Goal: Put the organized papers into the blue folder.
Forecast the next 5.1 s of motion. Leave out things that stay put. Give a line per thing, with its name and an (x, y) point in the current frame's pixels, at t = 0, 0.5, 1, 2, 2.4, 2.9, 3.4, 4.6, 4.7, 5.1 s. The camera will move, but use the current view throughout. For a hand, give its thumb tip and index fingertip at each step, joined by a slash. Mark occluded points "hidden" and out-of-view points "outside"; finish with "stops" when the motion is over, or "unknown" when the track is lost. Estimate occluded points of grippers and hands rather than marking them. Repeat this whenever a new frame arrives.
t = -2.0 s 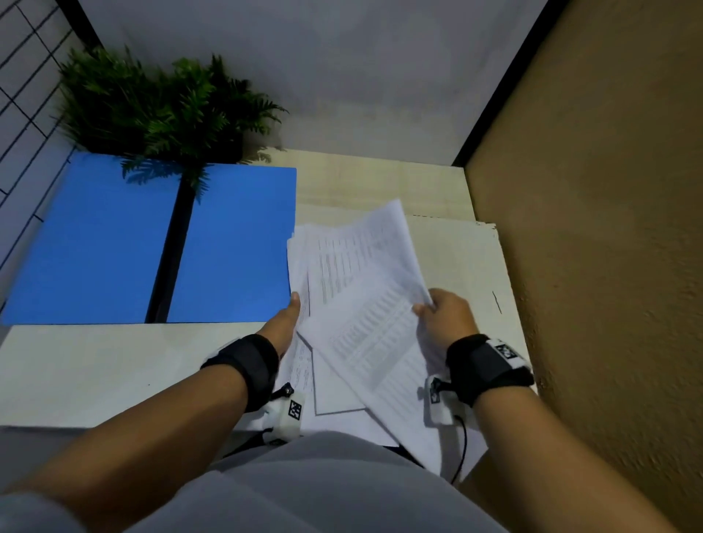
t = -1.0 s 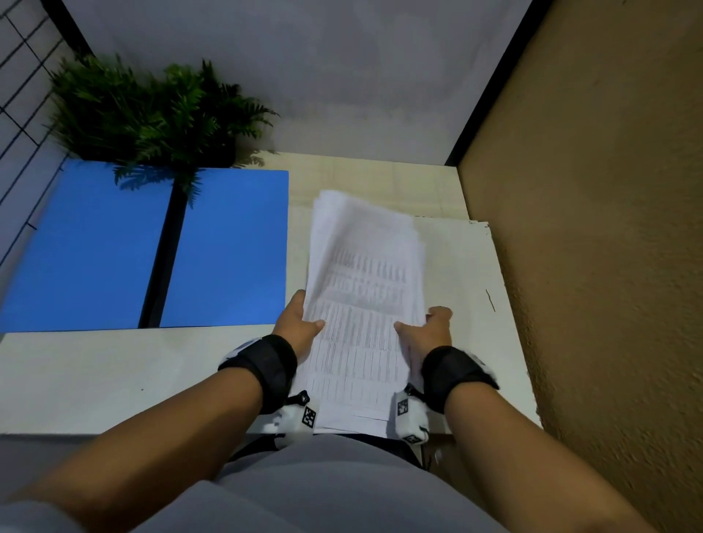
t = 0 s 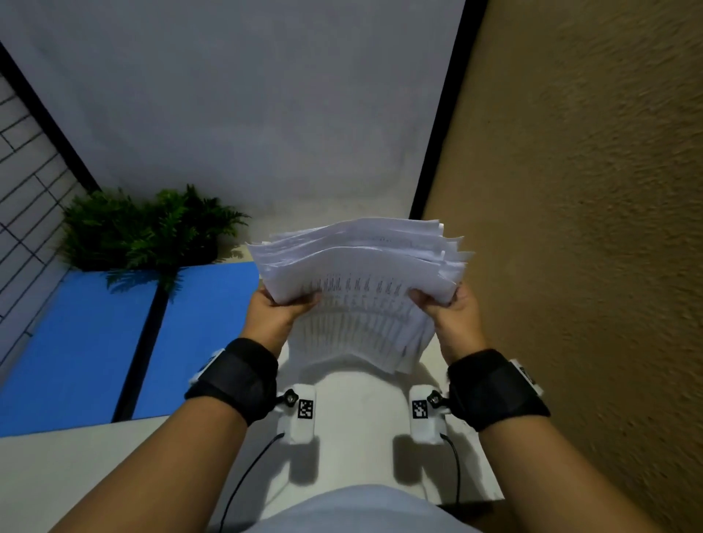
stack of white printed papers: (360, 291) (357, 310) (358, 307) (351, 319) (361, 317) (354, 308) (356, 310) (351, 305) (357, 306) (354, 302)
left hand: (323, 298)/(303, 275) (320, 286)/(300, 258) (302, 239)/(303, 240) (293, 244)/(306, 265) (316, 269)/(305, 265) (329, 289)/(309, 269) (324, 290)/(304, 268) (331, 295)/(317, 273) (332, 297)/(316, 273) (327, 275)/(310, 260)
right hand: (410, 295)/(420, 274) (393, 301)/(462, 244) (425, 257)/(423, 242) (383, 290)/(385, 269) (399, 266)/(401, 261) (385, 284)/(405, 263) (391, 281)/(433, 247) (380, 268)/(431, 231) (383, 272)/(422, 249) (388, 271)/(418, 244)

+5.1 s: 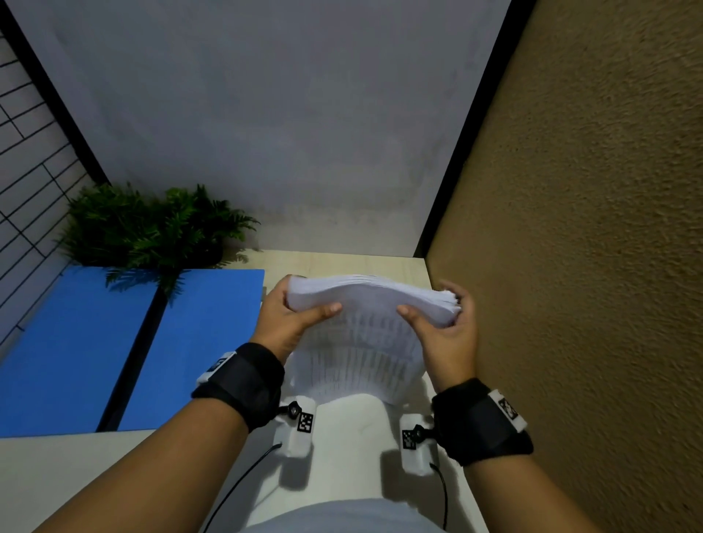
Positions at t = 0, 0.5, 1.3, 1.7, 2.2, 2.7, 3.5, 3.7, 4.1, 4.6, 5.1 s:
stack of white printed papers: (362, 335) (363, 337) (365, 330) (366, 338) (364, 349) (365, 342) (350, 315) (353, 311) (353, 352) (334, 367) (283, 328)
left hand: (337, 305)/(319, 284) (330, 283)/(315, 276) (345, 316)/(333, 293) (346, 331)/(336, 303) (338, 327)/(327, 302) (334, 320)/(319, 294) (275, 304)/(274, 292) (298, 328)/(287, 309) (295, 354)/(282, 333) (296, 356)/(290, 337) (125, 385)/(99, 382)
right hand: (402, 307)/(437, 279) (412, 310)/(425, 296) (398, 330)/(413, 304) (394, 337)/(418, 311) (399, 342)/(415, 312) (387, 362)/(395, 344) (422, 338)/(430, 317) (411, 340)/(424, 327) (420, 368)/(430, 349) (391, 367)/(388, 351) (315, 351)/(317, 335)

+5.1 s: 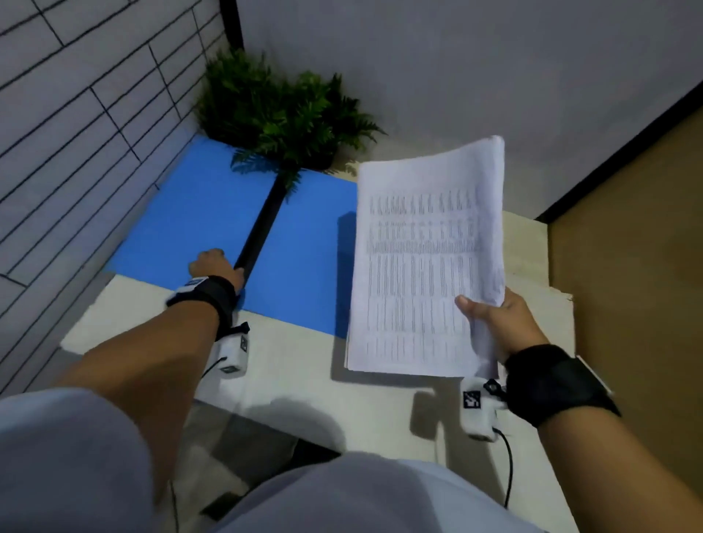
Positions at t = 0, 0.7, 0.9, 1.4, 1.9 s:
stack of white printed papers: (424, 264) (349, 297) (347, 301) (351, 303) hidden
blue folder with black spine: (255, 236) (281, 299) (287, 299) (270, 314) (347, 315)
left hand: (243, 268)/(220, 258) (264, 349)/(260, 342) (196, 327)/(171, 311) (253, 294)/(262, 277) (310, 331)/(299, 316)
right hand: (459, 300)/(459, 283) (371, 321)/(377, 317) (364, 334)/(377, 323) (374, 316)/(397, 318) (413, 311)/(397, 325)

